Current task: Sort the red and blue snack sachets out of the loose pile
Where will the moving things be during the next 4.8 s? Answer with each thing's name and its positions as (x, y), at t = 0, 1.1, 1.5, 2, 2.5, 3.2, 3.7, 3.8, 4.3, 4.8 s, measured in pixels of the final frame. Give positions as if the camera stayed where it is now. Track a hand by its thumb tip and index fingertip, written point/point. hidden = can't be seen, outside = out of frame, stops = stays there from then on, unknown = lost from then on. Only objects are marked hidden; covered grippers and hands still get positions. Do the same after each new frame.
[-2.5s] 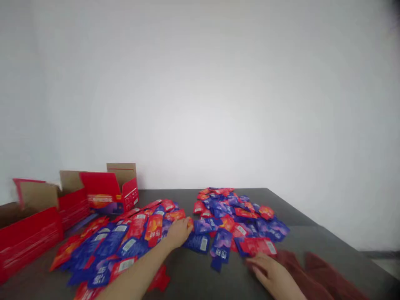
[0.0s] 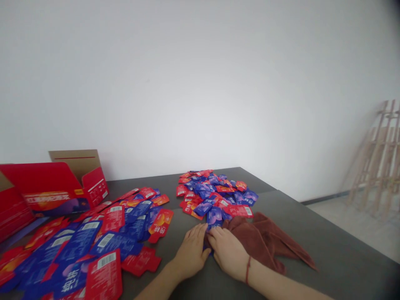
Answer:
brown cloth: (262, 240) (291, 250) (269, 242) (266, 240) (276, 243) (272, 240) (282, 236) (278, 237) (278, 234) (283, 242)
blue snack sachet: (208, 244) (219, 243) (211, 242) (208, 243) (212, 245) (210, 245) (218, 241) (215, 242) (217, 242) (220, 244)
left hand: (207, 252)/(208, 227) (208, 249)/(210, 230) (201, 242)/(213, 233) (201, 242)/(213, 233) (202, 241)/(213, 234) (202, 242)/(213, 234) (202, 243)/(214, 233) (201, 243)/(213, 233) (200, 244)/(213, 233) (207, 243)/(212, 234)
right hand: (215, 248)/(208, 240) (237, 243)/(227, 237) (227, 260)/(214, 254) (223, 259)/(212, 254) (221, 241)/(216, 239) (220, 244)/(213, 240) (238, 237)/(226, 233) (230, 238)/(220, 235) (235, 238)/(227, 237) (232, 238)/(224, 238)

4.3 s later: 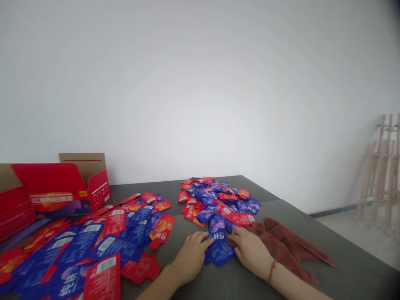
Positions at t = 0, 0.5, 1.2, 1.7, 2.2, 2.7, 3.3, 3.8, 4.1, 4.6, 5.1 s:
brown cloth: (284, 245) (290, 254) (305, 259) (306, 259) (285, 252) (278, 251) (282, 253) (273, 253) (303, 260) (283, 254) (284, 254)
blue snack sachet: (220, 253) (223, 254) (228, 249) (226, 242) (228, 260) (222, 257) (222, 256) (215, 255) (230, 255) (224, 254) (223, 253)
left hand: (202, 253)/(216, 242) (210, 252)/(214, 243) (216, 262)/(213, 251) (208, 245)/(209, 245) (216, 260)/(214, 262) (210, 258)/(216, 253) (206, 260)/(218, 246) (208, 258)/(219, 249) (205, 262)/(221, 241) stops
right hand: (239, 248)/(230, 247) (236, 248)/(227, 248) (244, 238)/(237, 238) (247, 230)/(239, 219) (230, 247)/(220, 247) (239, 263)/(224, 256) (243, 269)/(228, 264) (229, 272)/(216, 267) (253, 257)/(236, 249) (245, 275)/(226, 267) (245, 275)/(227, 269)

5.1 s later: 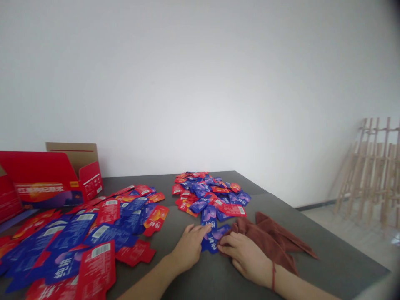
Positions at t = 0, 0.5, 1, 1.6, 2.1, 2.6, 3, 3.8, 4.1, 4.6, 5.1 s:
brown cloth: (267, 239) (260, 237) (280, 240) (271, 237) (254, 239) (262, 239) (269, 243) (276, 242) (287, 244) (276, 242) (282, 244)
blue snack sachet: (214, 240) (210, 240) (216, 241) (215, 241) (205, 250) (211, 245) (211, 244) (216, 244) (221, 241) (219, 244) (215, 245)
left hand: (196, 249)/(213, 227) (197, 247)/(213, 228) (196, 250)/(213, 226) (194, 247)/(207, 218) (193, 244)/(208, 231) (205, 250)/(212, 231) (204, 250)/(212, 232) (204, 250)/(213, 236) (204, 250)/(213, 236) (209, 245)/(211, 239) (212, 252)/(213, 229)
right hand: (232, 258)/(216, 253) (221, 259)/(210, 254) (235, 235)/(223, 231) (230, 242)/(219, 236) (215, 262)/(202, 258) (225, 246)/(216, 245) (222, 249)/(215, 247) (231, 246)/(216, 245) (237, 236)/(226, 231) (233, 236)/(220, 229) (234, 233)/(223, 226)

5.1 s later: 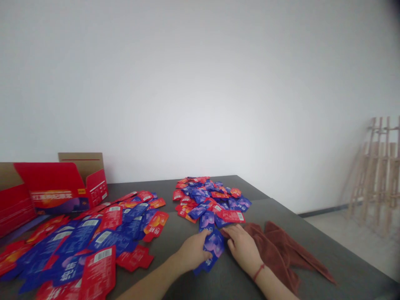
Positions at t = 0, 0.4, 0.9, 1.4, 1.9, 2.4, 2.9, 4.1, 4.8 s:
brown cloth: (280, 252) (279, 251) (279, 252) (279, 251) (278, 252) (275, 249) (279, 259) (256, 251) (266, 253)
blue snack sachet: (211, 252) (151, 228) (144, 228) stops
blue snack sachet: (207, 223) (207, 223) (207, 223) (210, 222) (208, 242) (206, 244) (207, 248) (193, 252) (199, 249)
left hand: (209, 259)/(211, 235) (147, 228)/(150, 217) (167, 228)/(172, 223) (212, 235)/(207, 221) (191, 245)/(195, 239) (190, 249)/(202, 241) (195, 254)/(199, 239) (189, 247)/(196, 236) (190, 246)/(197, 236)
right hand: (232, 240)/(221, 233) (229, 241)/(220, 238) (229, 242)/(220, 241) (231, 241)/(221, 239) (230, 243)/(220, 239) (222, 237)/(215, 235) (218, 241)/(214, 238) (198, 251)/(195, 249) (208, 246)/(203, 246)

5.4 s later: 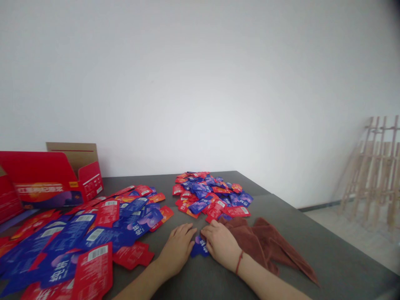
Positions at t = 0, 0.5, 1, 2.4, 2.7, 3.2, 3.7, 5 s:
brown cloth: (265, 245) (270, 241) (257, 240) (265, 244) (288, 252) (268, 246) (263, 247) (276, 248)
blue snack sachet: (199, 245) (207, 242) (201, 242) (204, 242) (211, 241) (204, 243) (207, 235) (204, 235)
left hand: (191, 242)/(198, 232) (192, 242)/(198, 232) (192, 242)/(200, 233) (193, 240)/(202, 229) (194, 240)/(204, 235) (202, 263)/(204, 237) (203, 254)/(207, 239) (192, 245)/(202, 226)
right hand: (207, 240)/(203, 240) (222, 243)/(211, 238) (209, 250)/(199, 243) (212, 251)/(204, 248) (231, 238)/(222, 235) (212, 243)/(206, 239) (211, 251)/(202, 247) (217, 225)/(212, 225)

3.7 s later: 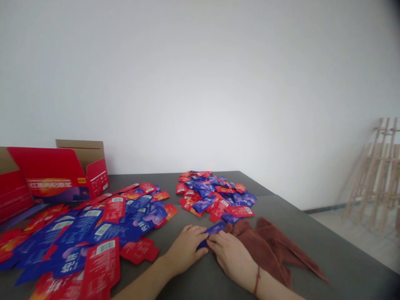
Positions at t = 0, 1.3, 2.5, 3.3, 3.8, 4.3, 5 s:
brown cloth: (267, 247) (281, 248) (269, 242) (280, 243) (276, 242) stops
left hand: (206, 251)/(211, 237) (196, 243)/(206, 224) (192, 241)/(204, 217) (198, 245)/(209, 222) stops
right hand: (215, 249)/(206, 245) (221, 223)/(216, 224) (218, 244)/(210, 243) (226, 235)/(216, 236) (224, 239)/(215, 238) (220, 243)/(211, 240) (225, 239)/(215, 236)

